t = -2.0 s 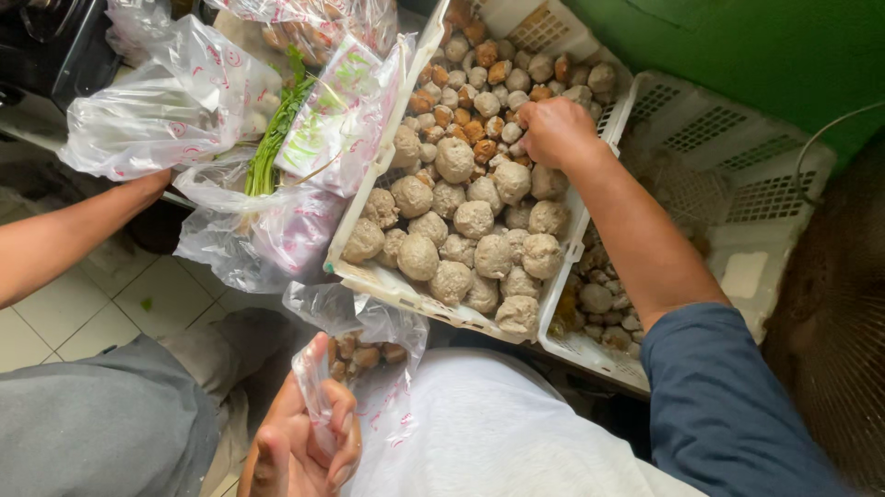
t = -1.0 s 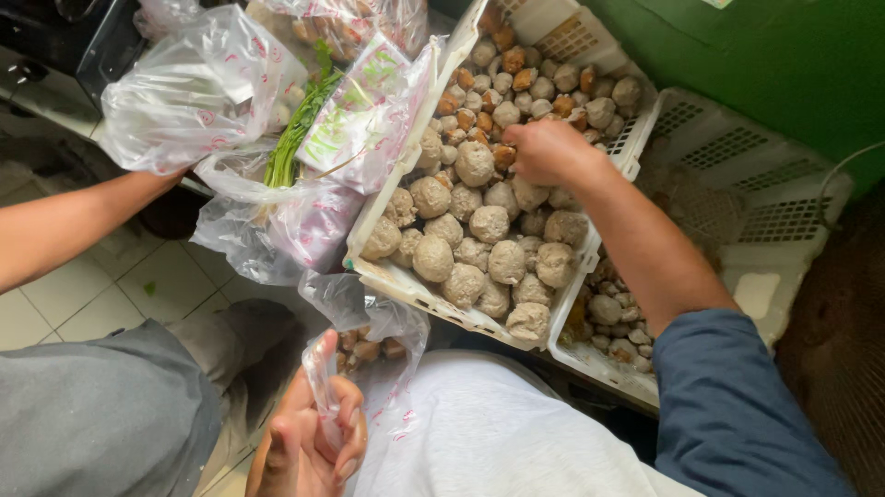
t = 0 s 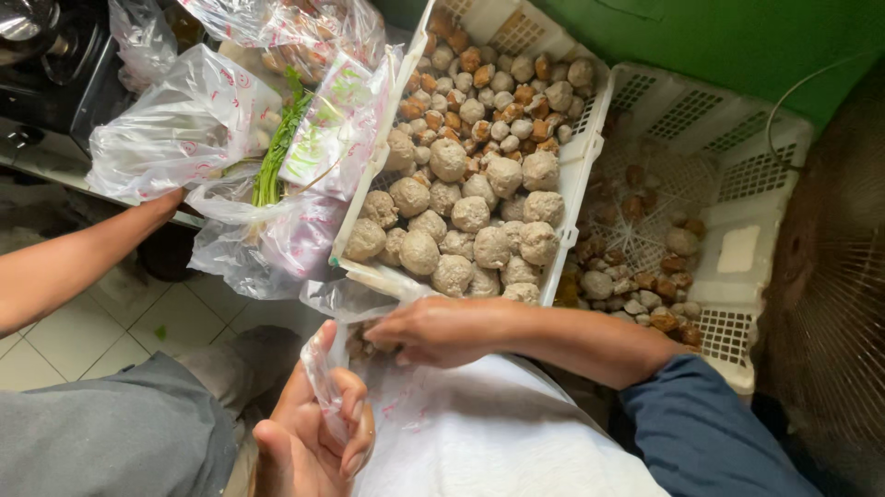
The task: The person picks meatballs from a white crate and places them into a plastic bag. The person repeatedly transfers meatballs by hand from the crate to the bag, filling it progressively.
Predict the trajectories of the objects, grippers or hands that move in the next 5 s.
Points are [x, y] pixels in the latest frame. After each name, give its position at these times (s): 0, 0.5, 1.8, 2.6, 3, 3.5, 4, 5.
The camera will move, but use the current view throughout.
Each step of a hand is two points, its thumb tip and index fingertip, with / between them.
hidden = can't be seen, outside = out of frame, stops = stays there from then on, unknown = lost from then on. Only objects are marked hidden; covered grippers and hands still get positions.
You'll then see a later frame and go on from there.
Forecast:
clear plastic bag with red print holding brown meatballs: [354, 345] [361, 348] [362, 332] [352, 332] [349, 336] [343, 334] [354, 342] [308, 353]
handful of small brown meatballs: hidden hidden hidden [431, 64] [442, 188] hidden hidden hidden
handful of small brown meatballs: hidden hidden hidden hidden hidden hidden [432, 66] [346, 336]
left hand: [243, 433]/[334, 331] [266, 434]/[328, 343] [252, 427]/[331, 336] [257, 428]/[319, 342] [242, 411]/[328, 325] [216, 436]/[317, 333] [265, 441]/[325, 348] [216, 441]/[326, 330]
right hand: [398, 349]/[372, 326] [477, 89]/[455, 61] [435, 137]/[431, 125] [423, 80]/[431, 52] [448, 185]/[425, 186] [401, 266]/[392, 262] [434, 79]/[432, 68] [340, 366]/[324, 350]

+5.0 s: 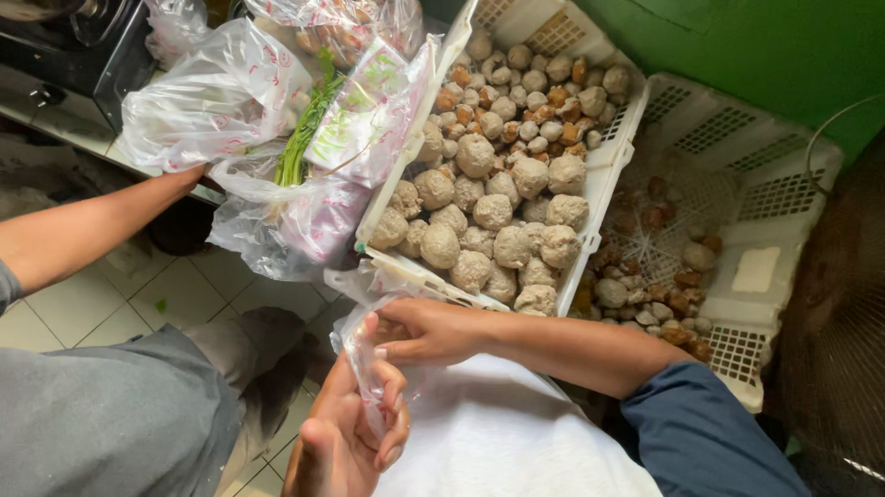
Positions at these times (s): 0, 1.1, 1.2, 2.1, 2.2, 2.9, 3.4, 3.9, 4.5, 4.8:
clear plastic bag with red print holding brown meatballs: [362, 345] [404, 324] [403, 323] [384, 336] [373, 342] [390, 324] [397, 318] stops
large grey meatball: [474, 155] [474, 155] [474, 155] [474, 155] [474, 155] [493, 100] [505, 64] [522, 65] stops
handful of small brown meatballs: hidden hidden hidden [406, 344] [384, 326] hidden hidden hidden hidden hidden
handful of small brown meatballs: hidden hidden hidden hidden hidden hidden hidden hidden [487, 159] [455, 170]
left hand: [284, 428]/[373, 322] [318, 420]/[369, 331] [319, 418]/[370, 330] [290, 406]/[373, 308] [283, 416]/[373, 313] [281, 416]/[356, 324] [291, 397]/[359, 320] [290, 389]/[358, 317] [285, 390]/[361, 314] [294, 384]/[367, 311]
right hand: [381, 358]/[364, 341] [473, 85]/[464, 73] [468, 81]/[467, 73] [412, 350]/[395, 332] [390, 354]/[373, 330] [476, 166]/[474, 143] [510, 47]/[525, 36] [479, 156]/[457, 129] [491, 158]/[481, 150] [468, 186]/[454, 162]

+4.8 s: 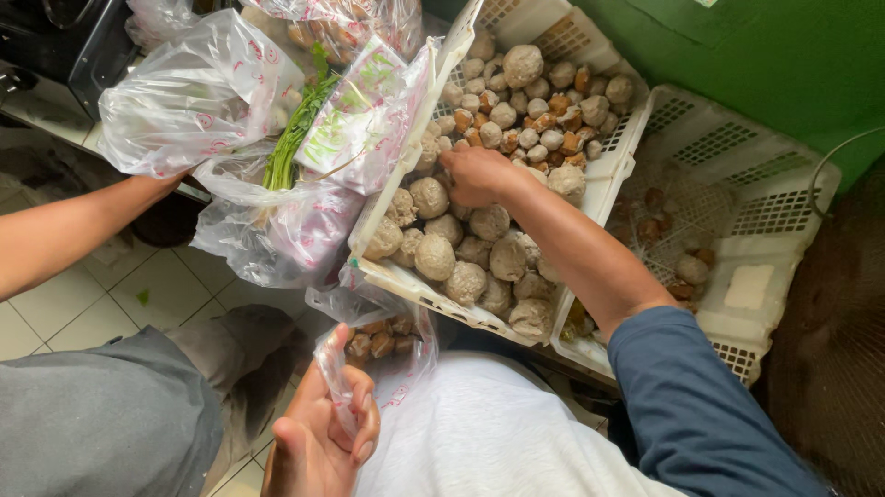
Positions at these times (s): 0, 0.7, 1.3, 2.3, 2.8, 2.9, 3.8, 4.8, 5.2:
clear plastic bag with red print holding brown meatballs: [378, 340] [416, 349] [420, 368] [384, 358] [382, 358] [382, 361] [359, 358] [357, 348] [346, 363]
handful of small brown meatballs: [445, 174] [476, 160] [510, 144] hidden hidden hidden hidden hidden hidden
left hand: [259, 432]/[346, 332] [300, 434]/[375, 334] [322, 450]/[389, 339] [267, 456]/[355, 340] [264, 457]/[350, 340] [265, 459]/[351, 339] [223, 482]/[327, 349] [237, 468]/[331, 345] [231, 478]/[329, 347]
right hand: [458, 192]/[445, 165] [456, 195]/[445, 169] [516, 153]/[503, 130] [464, 148]/[463, 131] [456, 148]/[452, 132] [461, 138]/[464, 119] [488, 178]/[472, 149] [480, 125]/[472, 118] [482, 128]/[467, 114]

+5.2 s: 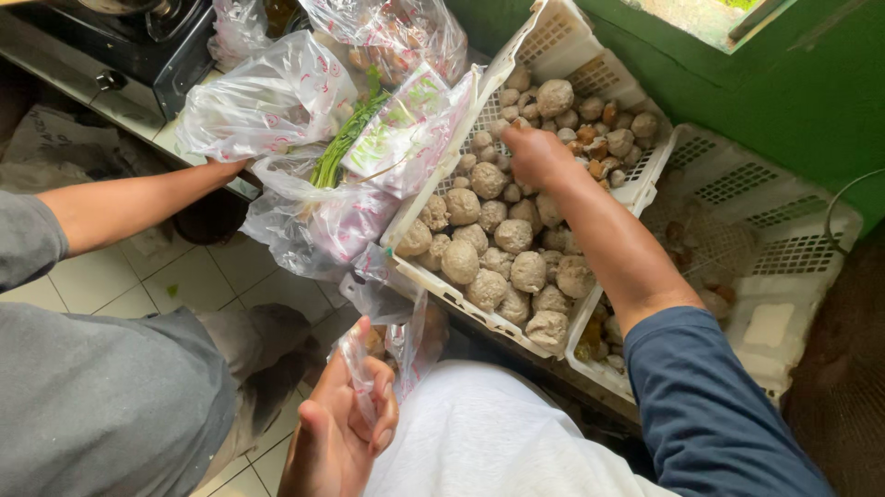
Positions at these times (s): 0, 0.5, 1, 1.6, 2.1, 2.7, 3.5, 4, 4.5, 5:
clear plastic bag with red print holding brown meatballs: [387, 334] [369, 357] [389, 335] [395, 324] [407, 336] [389, 350] [409, 335] [446, 336] [457, 350] [431, 349]
handful of small brown meatballs: hidden hidden [525, 122] [610, 100] hidden hidden hidden hidden hidden hidden
handful of small brown meatballs: hidden hidden hidden hidden hidden hidden [598, 131] [600, 136] [520, 289] hidden
left hand: [286, 409]/[368, 323] [270, 427]/[364, 324] [264, 422]/[351, 330] [270, 421]/[345, 330] [292, 407]/[375, 325] [276, 435]/[376, 326] [295, 414]/[373, 326] [337, 406]/[408, 322] [351, 426]/[419, 329] [302, 438]/[389, 334]
right hand: [520, 150]/[508, 137] [366, 361]/[355, 341] [522, 137]/[525, 118] [598, 93]/[598, 87] [584, 150]/[584, 139] [382, 363]/[374, 344] [599, 172]/[609, 139] [600, 182]/[601, 149] [524, 297]/[504, 295] [560, 213]/[559, 204]

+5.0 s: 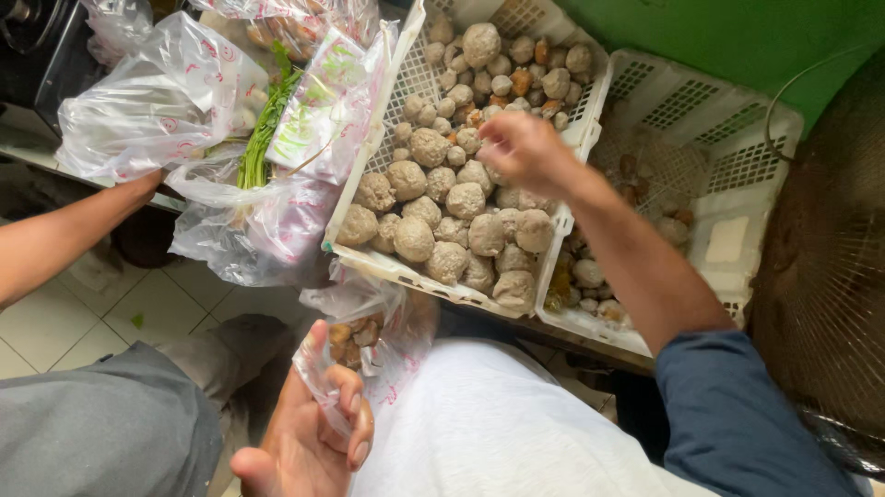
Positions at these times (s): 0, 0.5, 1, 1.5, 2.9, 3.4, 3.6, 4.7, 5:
clear plastic bag with red print holding brown meatballs: [362, 338] [337, 334] [325, 341] [318, 337] [322, 325] [311, 347] [300, 351] [346, 322] [323, 331]
handful of small brown meatballs: hidden hidden [502, 96] [331, 349] hidden hidden hidden hidden hidden
handful of small brown meatballs: hidden hidden hidden hidden [498, 85] [334, 347] [319, 351] hidden hidden
left hand: [216, 468]/[322, 331] [198, 455]/[303, 328] [197, 453]/[306, 325] [173, 490]/[296, 334] [189, 458]/[300, 329] [180, 475]/[307, 328] [151, 496]/[288, 333] [217, 444]/[314, 322] [203, 441]/[316, 312]
right hand: [483, 166]/[482, 157] [498, 138]/[516, 117] [487, 112]/[484, 107] [352, 365]/[337, 351] [494, 99]/[496, 84] [353, 359]/[335, 345] [353, 366]/[305, 340] [443, 91]/[451, 89] [348, 341]/[340, 335]

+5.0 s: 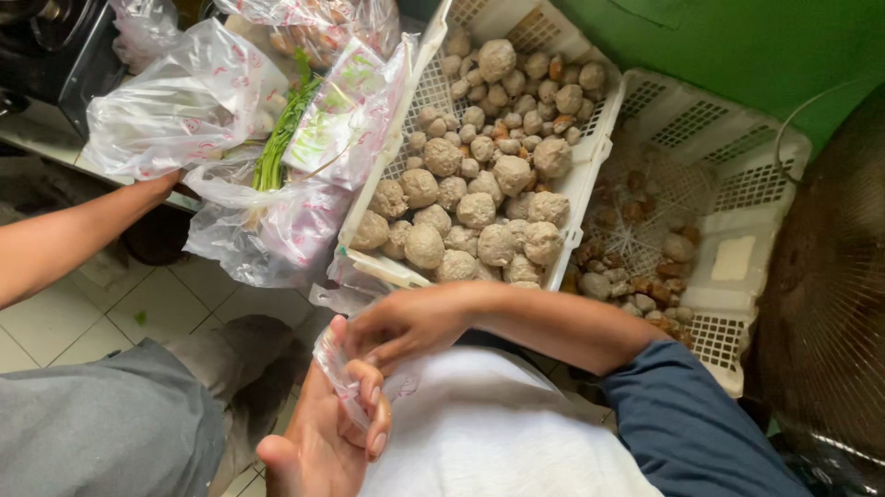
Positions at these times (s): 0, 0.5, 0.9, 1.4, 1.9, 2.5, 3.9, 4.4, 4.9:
clear plastic bag with red print holding brown meatballs: [353, 345] [368, 341] [361, 334] [366, 334] [366, 338] [377, 339] [381, 329] [388, 338] [388, 320]
left hand: [238, 454]/[342, 324] [229, 454]/[331, 329] [238, 455]/[322, 333] [248, 453]/[329, 333] [270, 434]/[351, 323] [243, 466]/[337, 339] [263, 446]/[350, 324] [261, 462]/[350, 333] [276, 436]/[348, 325]
right hand: [373, 355]/[363, 349] [557, 129]/[551, 126] [553, 116]/[547, 112] [505, 140]/[502, 138] [471, 190]/[463, 192] [505, 151]/[491, 159] [460, 207]/[441, 198] [456, 184]/[451, 180] [517, 136]/[508, 119]

